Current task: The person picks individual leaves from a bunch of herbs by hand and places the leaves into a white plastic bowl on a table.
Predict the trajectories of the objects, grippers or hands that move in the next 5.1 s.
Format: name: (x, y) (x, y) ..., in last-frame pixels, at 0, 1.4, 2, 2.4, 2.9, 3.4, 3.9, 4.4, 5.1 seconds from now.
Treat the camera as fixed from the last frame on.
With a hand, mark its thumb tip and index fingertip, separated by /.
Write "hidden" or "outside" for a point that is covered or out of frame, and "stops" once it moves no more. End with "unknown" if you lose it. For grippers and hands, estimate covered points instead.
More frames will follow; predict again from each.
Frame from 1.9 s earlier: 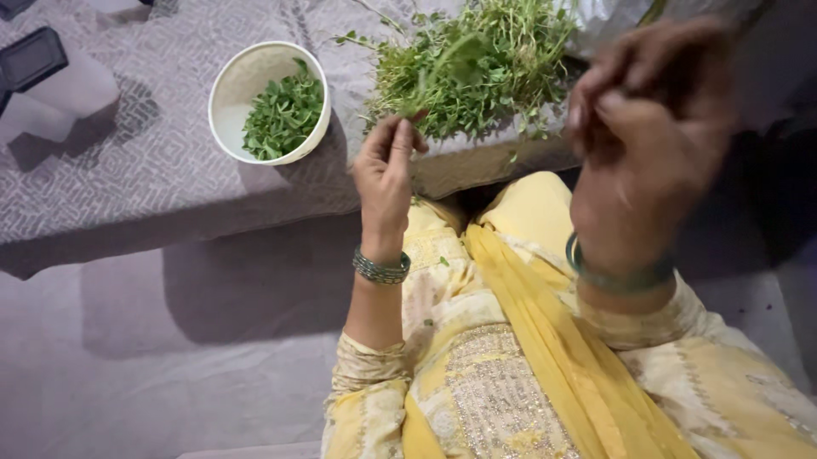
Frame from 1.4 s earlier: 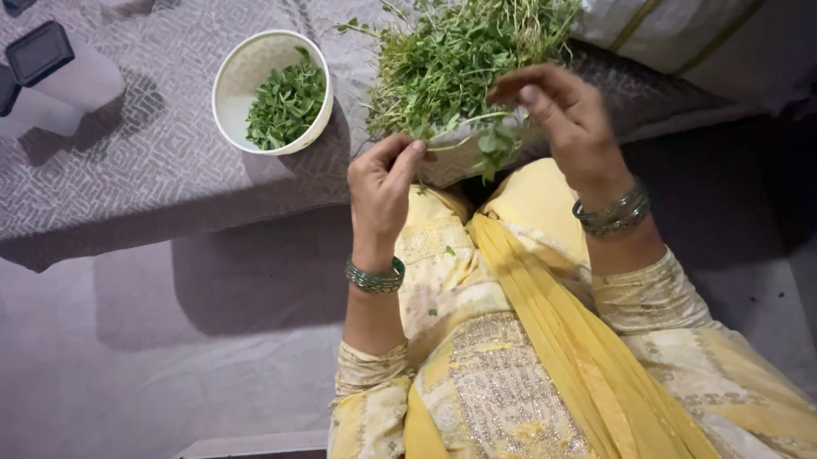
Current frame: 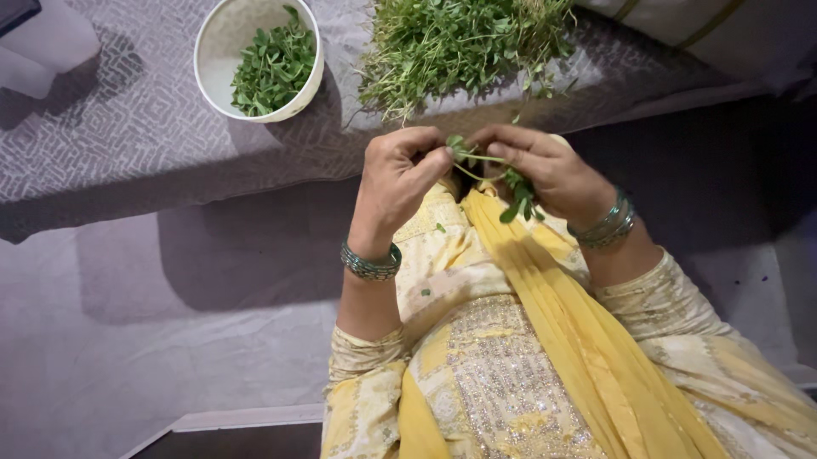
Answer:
leafy green herb sprig: (508, 186) (493, 223) (506, 200) (531, 189) (549, 195) (560, 187) (562, 174) hidden hidden
long thin herb sprig: hidden hidden hidden hidden hidden outside (429, 5) (495, 32) (479, 100)
left hand: (444, 150)/(446, 147) (463, 184)/(460, 179) (480, 167)/(472, 164) unknown
right hand: (501, 153)/(475, 154) (482, 193)/(467, 199) (508, 176)/(501, 176) (532, 169)/(526, 170) (552, 168)/(554, 183) (550, 162)/(549, 167) (555, 146)/(540, 138) (518, 61)/(496, 60) (493, 118)/(490, 112)

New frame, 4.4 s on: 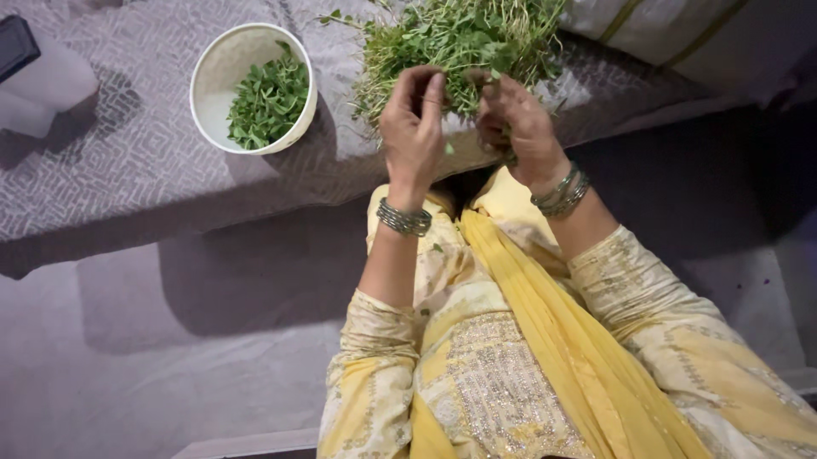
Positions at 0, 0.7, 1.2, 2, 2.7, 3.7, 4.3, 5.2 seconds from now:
long thin herb sprig: (470, 66) (458, 132) (480, 88) (459, 151) (378, 168) (465, 153) (473, 173) (516, 203)
left hand: (436, 80)/(441, 77) (436, 115)/(440, 106) (450, 114)/(452, 105) (413, 112)/(421, 106) (287, 128)/(303, 127) (480, 159)/(486, 144) (467, 164)/(475, 158) (493, 185)/(493, 178)
right hand: (493, 93)/(473, 92) (472, 148)/(469, 143) (469, 134)/(477, 121) (506, 140)/(491, 151) (512, 186)/(504, 194) (501, 173)/(486, 159) (551, 141)/(516, 167) (541, 144)/(525, 158)

